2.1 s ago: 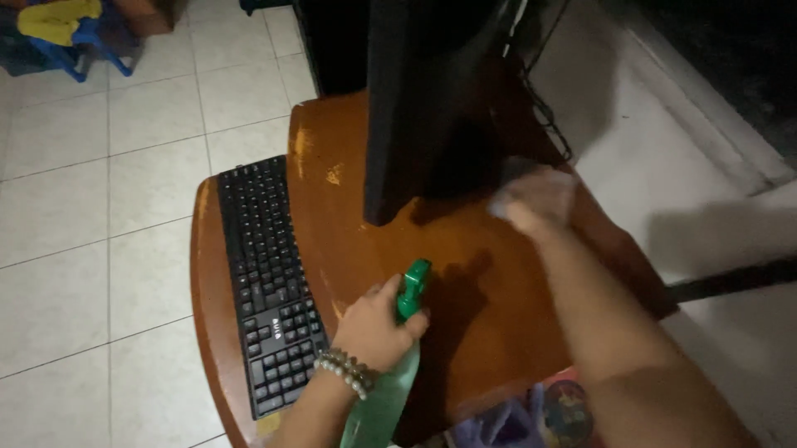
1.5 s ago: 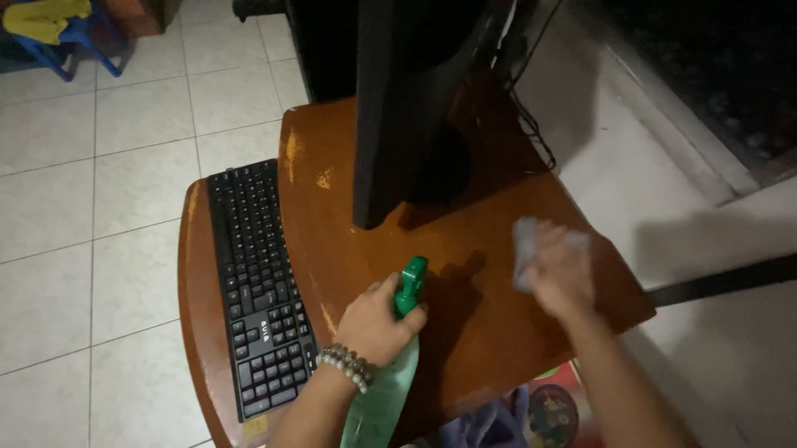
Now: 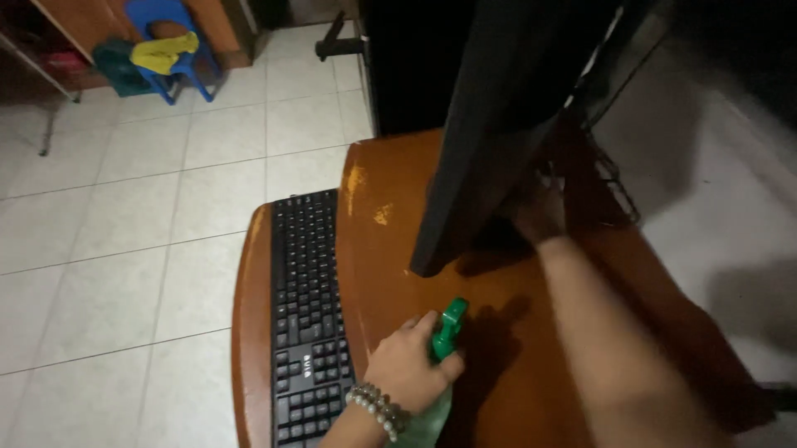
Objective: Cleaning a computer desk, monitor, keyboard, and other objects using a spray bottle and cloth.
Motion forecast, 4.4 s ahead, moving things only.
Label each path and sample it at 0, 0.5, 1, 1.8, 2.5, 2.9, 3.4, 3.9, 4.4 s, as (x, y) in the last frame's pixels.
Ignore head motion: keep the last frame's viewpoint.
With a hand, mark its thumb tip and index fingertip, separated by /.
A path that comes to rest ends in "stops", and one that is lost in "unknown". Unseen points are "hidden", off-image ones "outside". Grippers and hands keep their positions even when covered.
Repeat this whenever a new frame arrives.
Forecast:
green spray bottle: (431, 392) (434, 395) (434, 407) outside outside outside outside outside outside
grey cleaning cloth: (538, 197) (471, 241) (520, 266) (398, 379) (520, 402) (581, 440) outside (525, 424) (522, 353)
left hand: (458, 360)/(436, 315) (464, 357)/(439, 319) (463, 368)/(439, 334) (428, 408)/(407, 342) outside/(444, 395) outside/(474, 407) outside/(454, 410) outside/(432, 400) (425, 442)/(409, 379)
right hand: (512, 193)/(522, 168) (441, 286)/(451, 270) (491, 278)/(502, 276) (425, 377)/(435, 346) (484, 373)/(493, 363) outside/(565, 403) (482, 426)/(511, 399) (513, 435)/(529, 386) (471, 336)/(499, 303)

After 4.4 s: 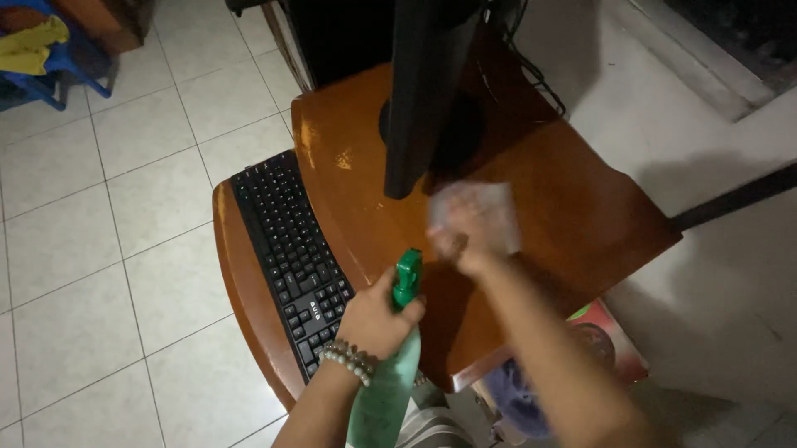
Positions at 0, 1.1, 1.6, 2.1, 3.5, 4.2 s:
green spray bottle: (394, 352) (374, 339) (369, 329) (402, 325) (418, 327) (373, 344)
grey cleaning cloth: (474, 219) (406, 246) (417, 263) (417, 263) (417, 263) (389, 248)
black computer monitor: (430, 75) (430, 75) (431, 18) (534, 5) (691, 8) (618, 76)
left hand: (420, 304)/(397, 270) (392, 285)/(372, 257) (387, 268)/(363, 237) (420, 259)/(395, 232) (440, 268)/(414, 238) (395, 292)/(378, 260)
right hand: (436, 232)/(452, 201) (399, 240)/(399, 226) (423, 156)/(382, 155) (471, 159)/(458, 164) (599, 187)/(568, 194) (396, 260)/(402, 223)

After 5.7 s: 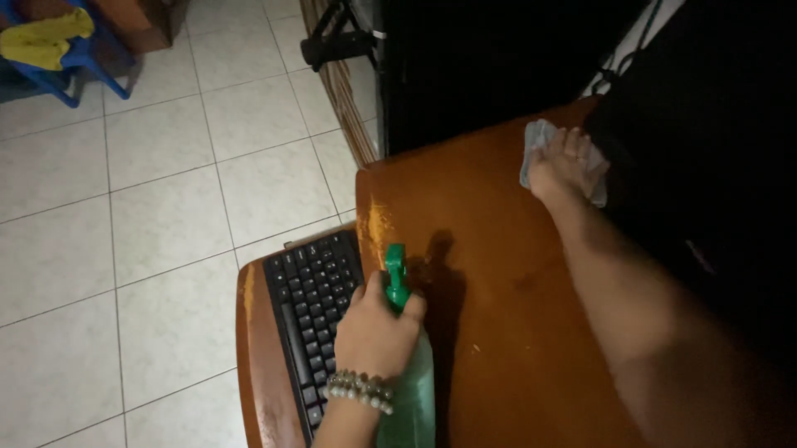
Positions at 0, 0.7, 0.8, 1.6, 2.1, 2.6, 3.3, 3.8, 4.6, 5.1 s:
green spray bottle: (405, 355) (405, 348) (401, 347) (400, 368) (400, 384) (401, 391) (397, 388) (398, 406) outside outside
grey cleaning cloth: (562, 163) (567, 146) (550, 144) (582, 157) (489, 334) (510, 223) (573, 172) (406, 264) (479, 258) outside
left hand: (417, 297)/(377, 271) (418, 300)/(379, 269) (414, 298)/(378, 271) (408, 320)/(369, 292) (406, 327)/(368, 302) (411, 332)/(374, 307) (406, 329)/(367, 306) (405, 339)/(369, 314) (430, 429)/(391, 380) (438, 426)/(393, 379)
right hand: (538, 148)/(565, 125) (544, 136)/(563, 108) (530, 136)/(548, 120) (568, 146)/(575, 131) (452, 348)/(448, 304) (480, 217)/(494, 177) (556, 160)/(575, 136) (381, 273)/(375, 230) (448, 243)/(456, 205) outside/(546, 430)

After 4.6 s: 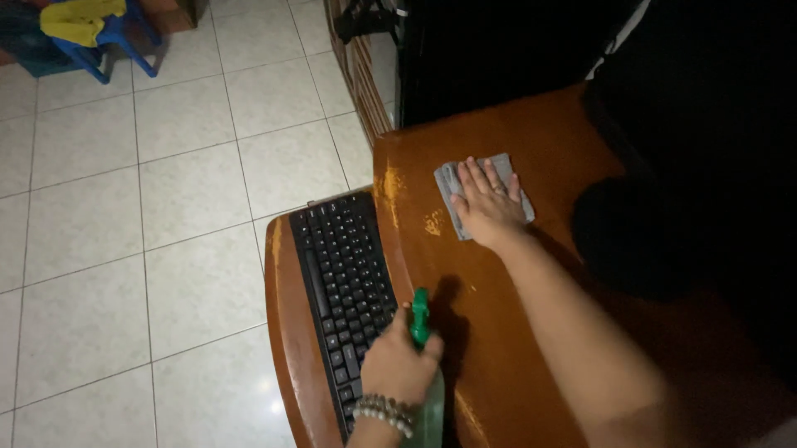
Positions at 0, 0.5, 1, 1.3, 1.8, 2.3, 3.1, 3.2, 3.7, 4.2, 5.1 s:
green spray bottle: (421, 386) (425, 389) (423, 400) (399, 418) outside (406, 447) outside outside outside outside outside
grey cleaning cloth: (483, 195) (558, 388) (519, 240) (527, 427) (399, 233) (514, 445) (549, 391) (608, 371) (530, 417) (706, 359) (637, 337)
left hand: (437, 340)/(404, 306) (444, 339)/(405, 306) (439, 345)/(406, 310) (415, 360)/(387, 329) (384, 398)/(346, 365) (422, 390)/(389, 352) (479, 406)/(446, 365) (482, 408)/(448, 368) (478, 400)/(446, 364) (479, 399)/(446, 363) (477, 393)/(443, 355)
right hand: (456, 196)/(463, 163) (524, 392)/(536, 347) (486, 239)/(499, 202) (491, 447)/(495, 392) (368, 251)/(370, 207) outside/(479, 422) (518, 392)/(524, 348) (628, 357)/(644, 335) (491, 440)/(511, 395) (659, 346)/(671, 326) (602, 323)/(638, 301)

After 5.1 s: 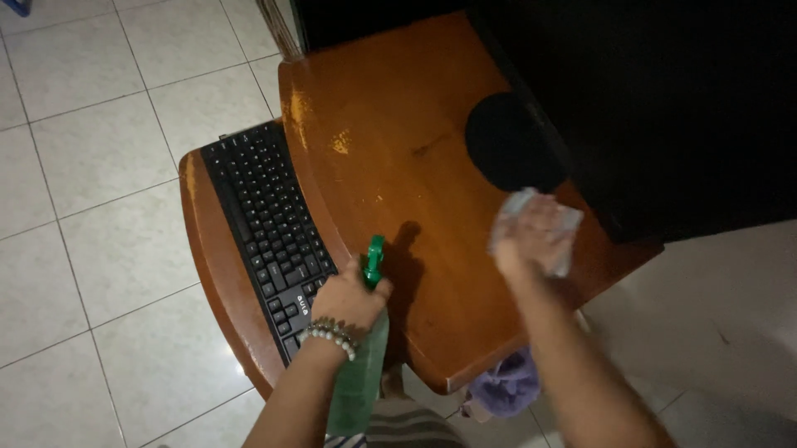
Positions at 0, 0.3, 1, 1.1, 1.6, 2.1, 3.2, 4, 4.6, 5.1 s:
green spray bottle: (362, 339) (360, 340) (349, 314) (341, 310) (334, 298) (340, 298) (327, 305) (332, 299) (341, 302) (328, 304)
grey cleaning cloth: (536, 231) (429, 259) (413, 211) (386, 185) (358, 149) (508, 263) (521, 275) (548, 251) (522, 264) (408, 256)
left hand: (386, 284)/(358, 260) (383, 284)/(354, 263) (364, 261)/(336, 242) (354, 257)/(328, 238) (343, 245)/(318, 234) (353, 244)/(326, 229) (351, 253)/(329, 234) (364, 250)/(342, 217) (371, 253)/(350, 226) (359, 254)/(337, 225)
right hand: (508, 224)/(537, 200) (420, 294)/(415, 266) (389, 229)/(393, 182) (357, 197)/(364, 157) (330, 161)/(331, 119) (477, 279)/(477, 247) (490, 270)/(514, 236) (512, 246)/(532, 211) (480, 264)/(495, 229) (382, 298)/(394, 276)

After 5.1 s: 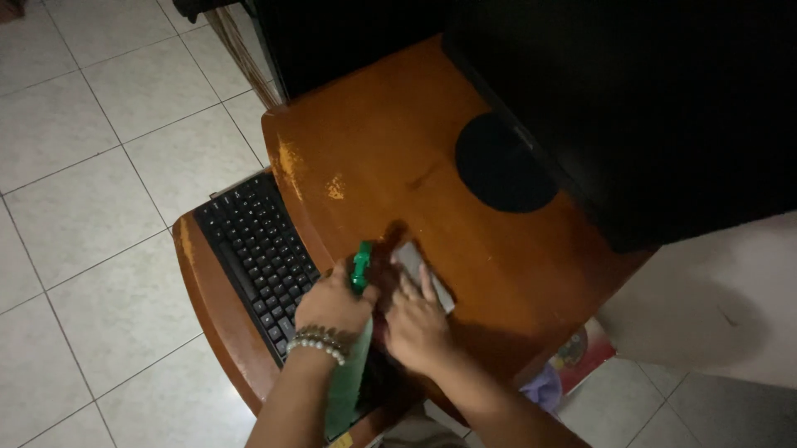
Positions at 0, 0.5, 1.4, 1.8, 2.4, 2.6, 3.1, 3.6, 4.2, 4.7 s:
green spray bottle: (350, 341) (330, 342) (286, 325) (316, 345) (387, 382) (407, 386) (409, 390) (374, 382) (369, 371) (351, 363)
grey cleaning cloth: (417, 280) (435, 262) (288, 141) (395, 295) (499, 284) (474, 342) (582, 253) (547, 313) (434, 315) (448, 226)
left hand: (374, 289)/(347, 261) (345, 291)/(317, 267) (289, 279)/(266, 270) (331, 292)/(306, 271) (414, 340)/(388, 305) (434, 346)/(409, 314) (442, 354)/(413, 338) (403, 341)/(373, 319) (395, 326)/(369, 298) (372, 316)/(346, 285)
right hand: (399, 325)/(406, 301) (407, 277)/(416, 234) (264, 159)/(257, 124) (373, 329)/(372, 295) (474, 292)/(492, 259) (436, 380)/(442, 348) (534, 261)/(556, 236) (521, 321)/(532, 290) (410, 363)/(418, 355) (418, 226)/(435, 189)

